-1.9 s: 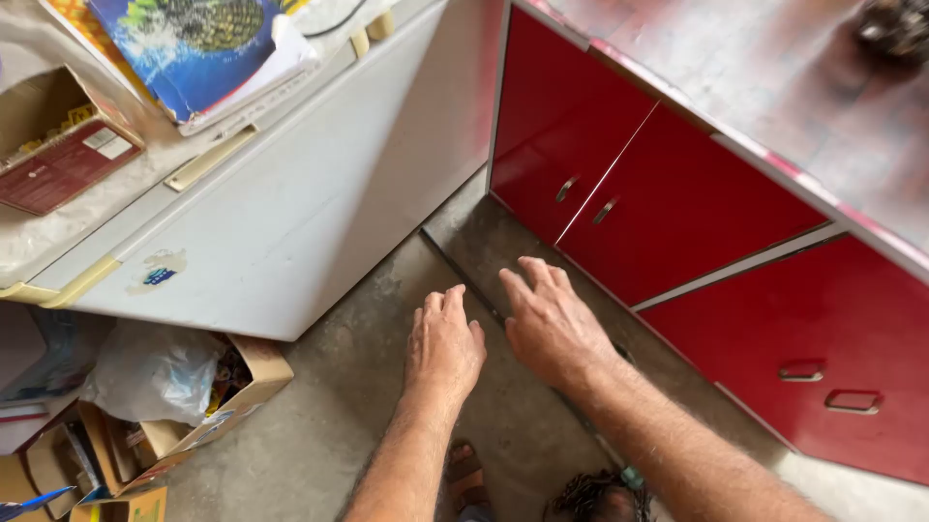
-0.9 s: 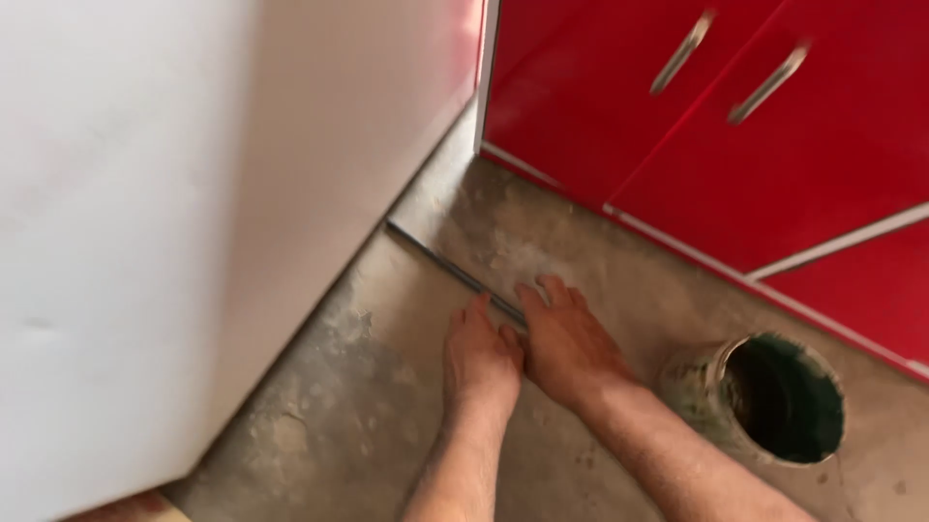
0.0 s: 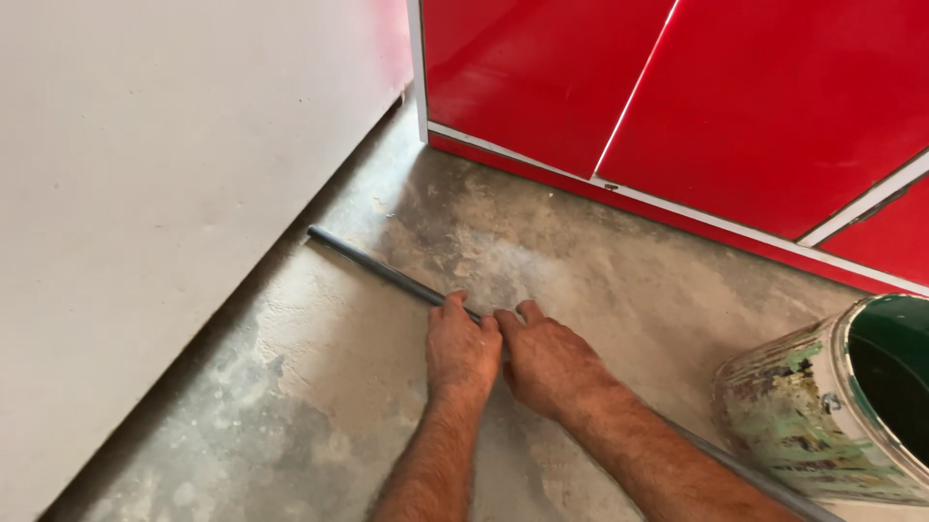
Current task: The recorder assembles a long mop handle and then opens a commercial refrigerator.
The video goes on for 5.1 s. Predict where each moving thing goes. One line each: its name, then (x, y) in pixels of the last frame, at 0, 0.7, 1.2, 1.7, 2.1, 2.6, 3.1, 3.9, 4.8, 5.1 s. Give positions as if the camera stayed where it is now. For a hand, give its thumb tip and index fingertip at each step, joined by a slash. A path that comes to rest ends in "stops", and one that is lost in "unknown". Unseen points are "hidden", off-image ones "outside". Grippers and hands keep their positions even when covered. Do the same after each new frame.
string mop with long grey handle: (610, 391) (606, 386) (616, 390) (595, 373) (627, 386) (636, 392) (633, 395) (653, 399) stops
left hand: (488, 318)/(459, 296) (445, 304)/(406, 292) (452, 289)/(366, 293) (442, 266)/(407, 257) (448, 251)/(404, 248) (455, 262)/(400, 256) (451, 270)/(393, 256) (414, 263)/(385, 247) (426, 236)/(384, 216) (423, 238)/(380, 219)
right hand: (513, 373)/(501, 315) (511, 376)/(473, 329) (503, 379)/(464, 324) (491, 351)/(476, 292) (510, 328)/(497, 289) (514, 327)/(497, 294) (508, 331)/(491, 295) (506, 333)/(512, 335) (520, 309)/(513, 302) (517, 312)/(512, 305)

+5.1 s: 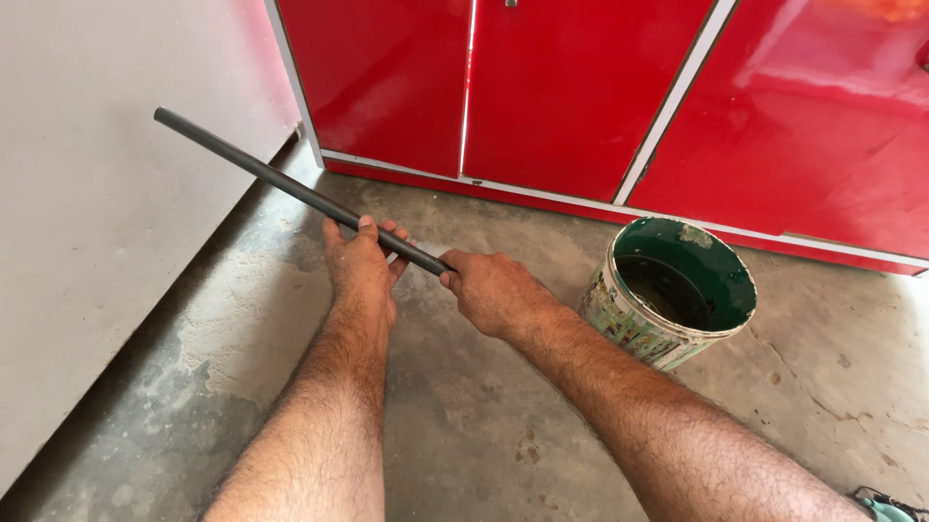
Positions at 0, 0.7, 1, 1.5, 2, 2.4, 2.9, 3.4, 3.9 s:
left hand: (363, 225)/(331, 216) (355, 229)/(327, 217) (360, 230)/(327, 216) (358, 230)/(325, 219) (359, 226)/(325, 215) (359, 228)/(324, 217) (358, 204)/(322, 191) (358, 205)/(326, 192) (371, 223)/(352, 216)
right hand: (444, 276)/(448, 274) (439, 277)/(449, 278) (439, 274)/(447, 278) (436, 277)/(446, 284) (434, 275)/(444, 282) (436, 274)/(446, 281) (435, 255)/(446, 274) (434, 258)/(446, 280) (444, 274)/(460, 294)

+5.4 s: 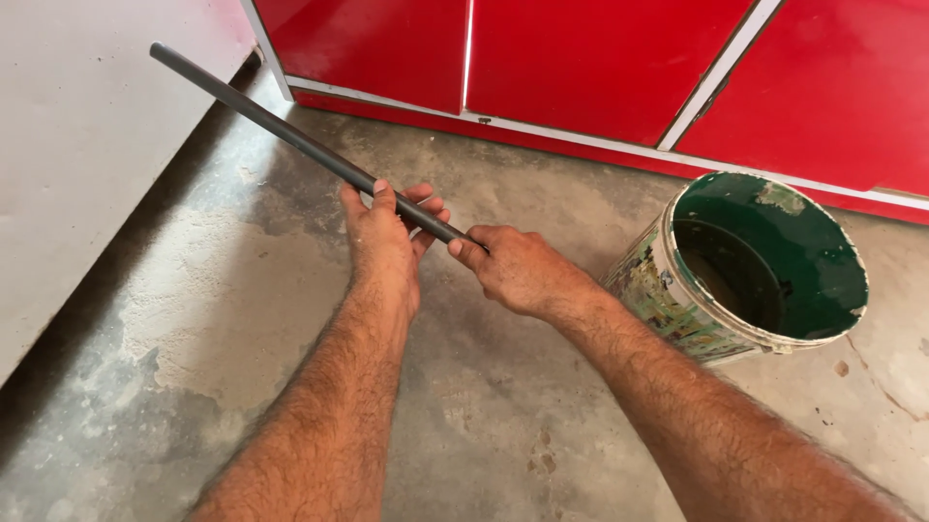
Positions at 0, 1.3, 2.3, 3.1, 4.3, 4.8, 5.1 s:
string mop with long grey handle: (581, 316) (589, 325) (542, 300) (524, 302) (537, 301) (528, 325) (553, 351)
left hand: (375, 188)/(360, 174) (377, 188)/(351, 179) (350, 167)/(330, 152) (311, 163)/(287, 147) (361, 123)/(352, 95) (355, 121)/(341, 91) (347, 96)/(360, 59)
right hand: (457, 240)/(473, 271) (461, 243)/(479, 271) (429, 246)/(453, 281) (417, 244)/(446, 277) (432, 188)/(454, 226) (425, 204)/(442, 261) (440, 214)/(446, 264)

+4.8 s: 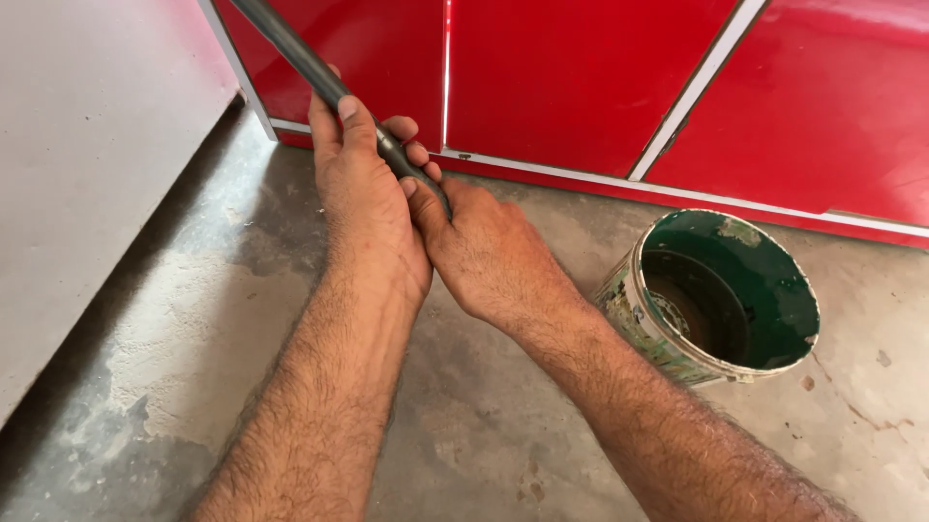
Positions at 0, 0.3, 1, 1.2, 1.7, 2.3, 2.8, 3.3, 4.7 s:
string mop with long grey handle: (515, 290) (539, 304) hidden hidden hidden hidden hidden hidden hidden
left hand: (346, 108)/(329, 82) (343, 80)/(349, 48) unknown

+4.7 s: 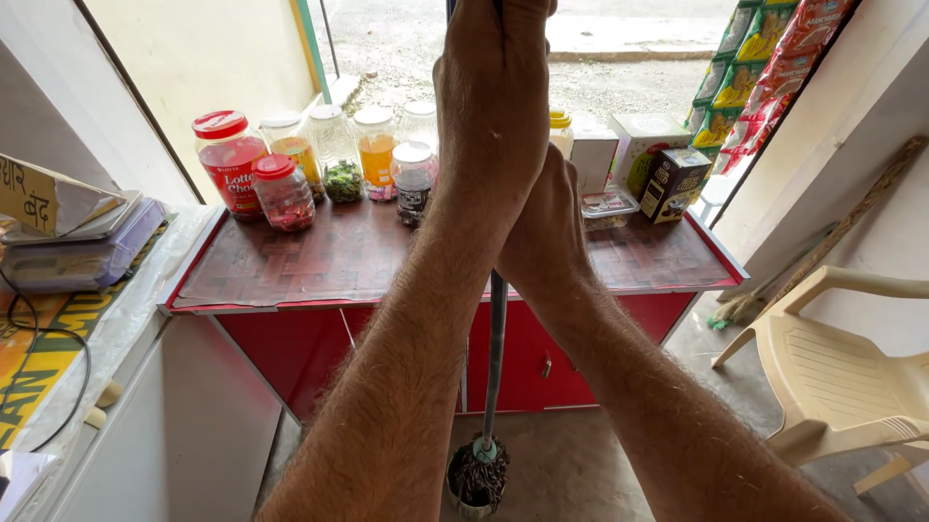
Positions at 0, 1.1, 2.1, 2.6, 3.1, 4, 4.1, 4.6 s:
string mop with long grey handle: (498, 304) (507, 368) (478, 413) (482, 447) (487, 454) (478, 458) (472, 458) (444, 466)
left hand: outside/(537, 6) (517, 208)/(531, 250) (487, 294)/(498, 321) (503, 323)/(511, 348) (510, 343)/(514, 364) (494, 343)/(497, 359) (482, 343)/(488, 361) (430, 343)/(438, 363)
right hand: (472, 178)/(495, 184) (492, 301)/(500, 308) (473, 367)/(481, 362) (484, 390)/(487, 387) (479, 412)/(488, 405) (467, 421)/(469, 411) (454, 418)/(459, 408) (406, 419)/(412, 416)

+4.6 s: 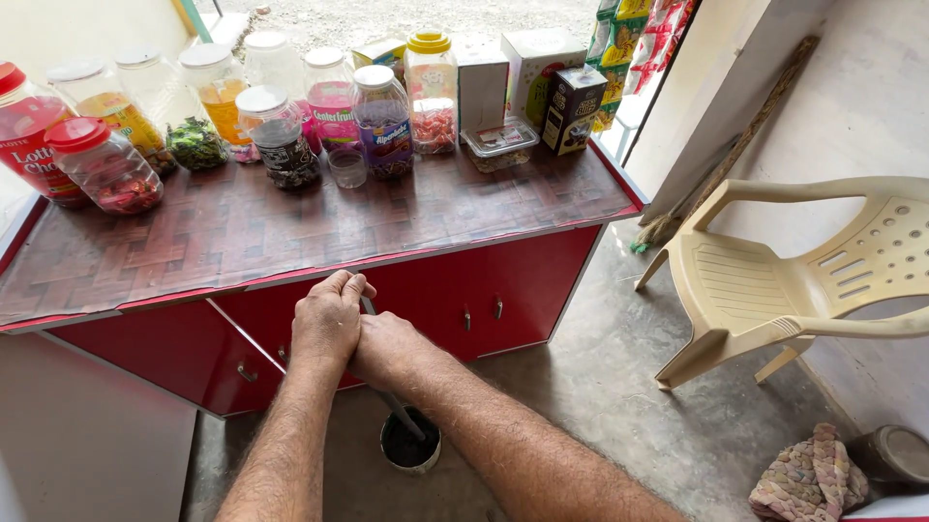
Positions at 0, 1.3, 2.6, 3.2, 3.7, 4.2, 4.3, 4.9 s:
string mop with long grey handle: (389, 397) (384, 399) (394, 344) (403, 360) (383, 288) (399, 343) (397, 350) (396, 358)
left hand: (357, 277)/(370, 298) (351, 282)/(361, 299) (327, 199)/(347, 243) (369, 257)/(389, 288) (330, 95)/(352, 154) (372, 224)/(392, 259) (375, 243)/(393, 270) (371, 257)/(391, 283)
right hand: (342, 357)/(351, 355) (339, 378)/(350, 364) (348, 276)/(356, 286) (389, 331)/(393, 334) (339, 219)/(356, 212) (382, 306)/(389, 305) (383, 317)/(390, 317) (386, 328)/(390, 328)

